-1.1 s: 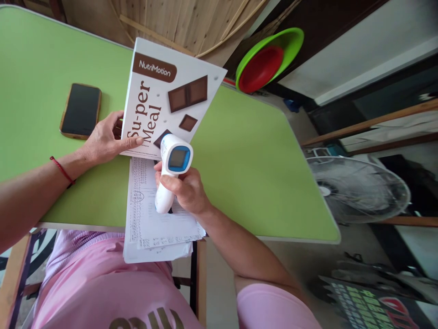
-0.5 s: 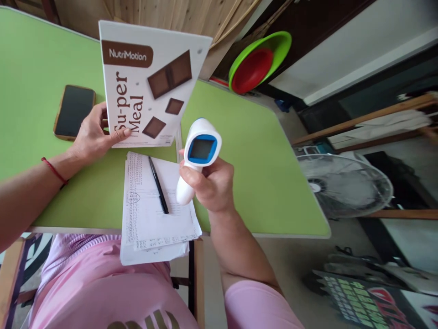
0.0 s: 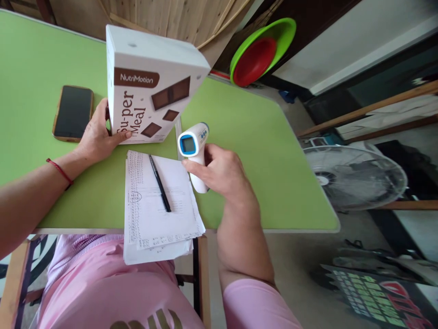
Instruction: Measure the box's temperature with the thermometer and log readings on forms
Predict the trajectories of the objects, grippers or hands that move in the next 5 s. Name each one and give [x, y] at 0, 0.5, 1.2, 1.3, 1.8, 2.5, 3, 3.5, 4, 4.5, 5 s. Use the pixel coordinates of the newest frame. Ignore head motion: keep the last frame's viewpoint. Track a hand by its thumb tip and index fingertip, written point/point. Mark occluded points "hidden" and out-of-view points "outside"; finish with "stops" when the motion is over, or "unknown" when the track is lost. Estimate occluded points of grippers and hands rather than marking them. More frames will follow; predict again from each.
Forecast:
white NutriMotion Super Meal box: [152, 91] [156, 95] [161, 100] stops
white and blue infrared thermometer: [195, 154] [185, 158] [183, 152] stops
black pen: [159, 183] [159, 183] [173, 166] [179, 178] [171, 191] [196, 168] [187, 183] [183, 182] stops
stack of paper forms: [162, 207] [162, 207] [162, 207] [162, 207] [162, 204] [159, 196] stops
left hand: [135, 137]/[122, 105] [137, 162]/[120, 102] [136, 169]/[121, 98] [136, 169]/[120, 100] [137, 165]/[121, 99] [137, 158]/[120, 96] [135, 166]/[119, 93] stops
right hand: [182, 162]/[194, 163] [178, 163]/[188, 160] [165, 167]/[163, 160] [163, 172]/[160, 171] [159, 195]/[159, 191] [177, 163]/[161, 158] [152, 177]/[156, 178] [149, 176]/[154, 181] stops

